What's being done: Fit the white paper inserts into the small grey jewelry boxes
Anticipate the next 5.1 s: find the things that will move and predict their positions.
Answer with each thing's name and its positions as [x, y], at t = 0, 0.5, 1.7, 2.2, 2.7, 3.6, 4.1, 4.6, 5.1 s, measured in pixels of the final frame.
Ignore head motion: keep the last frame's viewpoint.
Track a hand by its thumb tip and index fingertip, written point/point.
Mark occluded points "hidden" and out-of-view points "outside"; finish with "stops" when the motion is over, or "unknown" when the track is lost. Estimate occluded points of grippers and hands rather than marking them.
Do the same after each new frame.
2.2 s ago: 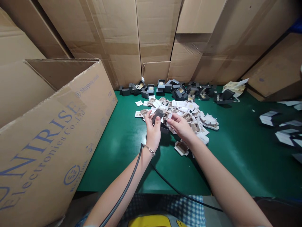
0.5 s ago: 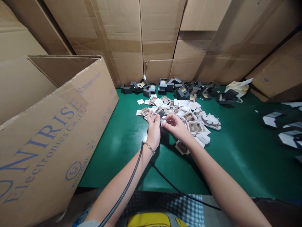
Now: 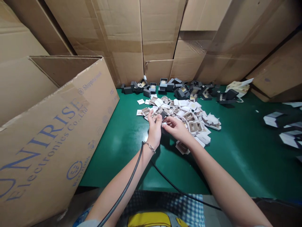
small grey hinged jewelry box: [162, 118] [163, 119] [158, 121] [161, 116] [160, 115] [150, 116] [143, 116] [148, 116] [162, 118]
folded white paper insert: [164, 125] [163, 125] [159, 125] [162, 121] [164, 118] [154, 118] [148, 118] [151, 118] [162, 120]
flat white paper lid insert: hidden hidden hidden hidden hidden [165, 119] [164, 124] [172, 114] [177, 110]
left hand: [159, 115]/[152, 110] [159, 114]/[152, 108] [149, 111]/[146, 107] [156, 112]/[156, 108] [161, 117]/[163, 114] [151, 115]/[149, 113] [146, 115]/[145, 115] [151, 116]/[150, 115] [167, 120]/[161, 113]
right hand: [162, 125]/[163, 123] [162, 126]/[161, 127] [159, 134]/[153, 123] [170, 127]/[159, 118] [172, 124]/[166, 112] [174, 119]/[171, 119] [163, 129]/[164, 126] [177, 115]/[173, 116] [179, 111]/[179, 112]

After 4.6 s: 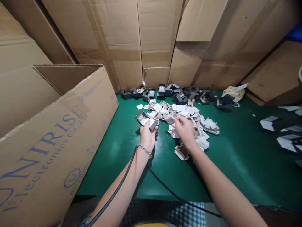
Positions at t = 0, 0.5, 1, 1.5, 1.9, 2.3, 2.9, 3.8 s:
small grey hinged jewelry box: [147, 121] [161, 123] [166, 126] [164, 126] [165, 125] [167, 127] [172, 131] [174, 131]
folded white paper insert: [151, 123] [161, 125] [167, 129] [164, 129] [165, 130] [168, 132] [172, 134] [175, 136]
flat white paper lid insert: [170, 119] [175, 115] [167, 119] [166, 121] [167, 122] [167, 122] [174, 124] [174, 124]
left hand: [150, 121]/[150, 120] [166, 125]/[160, 118] [169, 125]/[168, 122] [171, 125]/[162, 119] [175, 128]/[164, 121] [172, 125]/[164, 121] [171, 127]/[174, 127] [174, 130]/[173, 127]
right hand: [175, 120]/[172, 121] [178, 116]/[177, 117] [169, 123]/[168, 122] [170, 125]/[170, 128] [169, 124]/[171, 130] [170, 123]/[171, 129] [168, 122]/[167, 122] [169, 124]/[170, 122]

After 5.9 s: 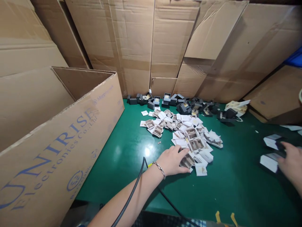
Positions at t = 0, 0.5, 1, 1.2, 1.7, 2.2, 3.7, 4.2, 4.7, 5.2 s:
small grey hinged jewelry box: [186, 108] [185, 106] [182, 106] [179, 106] [169, 106] [134, 118] [162, 126] [167, 135] [164, 132] [161, 129]
small grey jewelry box with tan interior: [182, 110] [181, 108] [179, 108] [176, 109] [167, 108] [128, 124] [121, 138] stops
thin white paper slip: hidden hidden hidden hidden hidden hidden [113, 137] [120, 127] [130, 113] [185, 125]
white paper insert with brown underside: [187, 162] [180, 148] hidden hidden hidden hidden hidden hidden hidden hidden
left hand: [192, 175]/[189, 150] [178, 153]/[179, 144] [183, 157]/[181, 148] [185, 159]/[183, 151] [185, 159]/[184, 152] unknown

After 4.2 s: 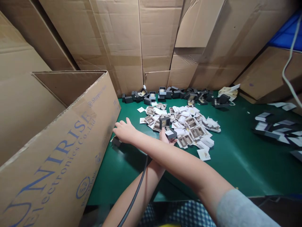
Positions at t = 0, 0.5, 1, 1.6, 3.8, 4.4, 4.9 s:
small grey hinged jewelry box: [168, 128] [165, 126] [161, 123] [157, 123] [161, 121] [159, 124] [152, 123]
thin white paper slip: [121, 126] [130, 111] [185, 115] [181, 117] hidden hidden hidden
left hand: [163, 126]/[168, 128] [157, 123]/[161, 121] [164, 127]/[160, 122] [160, 123]/[160, 121] [166, 120]/[158, 115] [151, 119]/[161, 120] [145, 119]/[157, 117]
right hand: [119, 133]/[117, 134] [137, 111]/[133, 112] [184, 116]/[187, 117] [178, 118]/[174, 120] unknown

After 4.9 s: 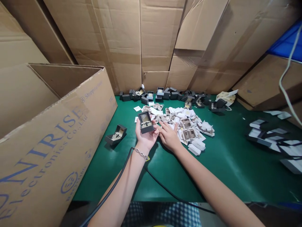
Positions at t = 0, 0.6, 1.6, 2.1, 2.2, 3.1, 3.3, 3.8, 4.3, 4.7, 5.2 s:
small grey hinged jewelry box: [146, 122] [164, 130] [167, 131] [166, 131] [166, 131] [168, 135] [168, 135] [158, 127] [164, 128] stops
folded white paper insert: hidden [172, 125] [168, 132] [166, 133] [165, 133] [165, 133] [163, 132] [157, 128] [162, 128] stops
left hand: [138, 118]/[151, 117] [159, 122]/[166, 126] [164, 123]/[169, 124] [165, 123]/[167, 123] [164, 123]/[168, 124] [166, 125]/[171, 125] [167, 125]/[171, 124] [151, 120]/[162, 121] [157, 121]/[163, 121] [160, 122]/[164, 121] [166, 127]/[165, 122]
right hand: [160, 132]/[155, 126] [170, 127]/[172, 127] [171, 132]/[164, 128] [169, 135]/[166, 138] [170, 132]/[167, 139] [166, 133]/[167, 134] [166, 134]/[167, 134] [161, 139]/[158, 132] [168, 136]/[161, 135] [168, 135]/[164, 138] [168, 135]/[163, 135]

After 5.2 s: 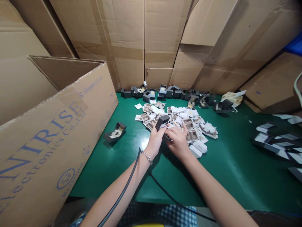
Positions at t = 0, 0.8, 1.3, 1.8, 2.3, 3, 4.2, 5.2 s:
small grey hinged jewelry box: [164, 127] [158, 126] [161, 125] [163, 126] [159, 126] [168, 134] [179, 143] [178, 143]
folded white paper insert: hidden [188, 123] [190, 119] [181, 122] [183, 122] [183, 124] [180, 134] [178, 134]
left hand: [167, 127]/[166, 122] [161, 129]/[159, 120] [160, 122]/[158, 117] [159, 120]/[160, 117] [152, 119]/[156, 118] [175, 132]/[174, 128] [183, 153]/[184, 139] [182, 152]/[184, 136]
right hand: [169, 136]/[164, 135] [184, 124]/[190, 117] [185, 122]/[192, 113] [186, 122]/[182, 118] [188, 121]/[183, 118] [187, 117]/[178, 123] [178, 132]/[176, 131] [179, 131]/[178, 131]

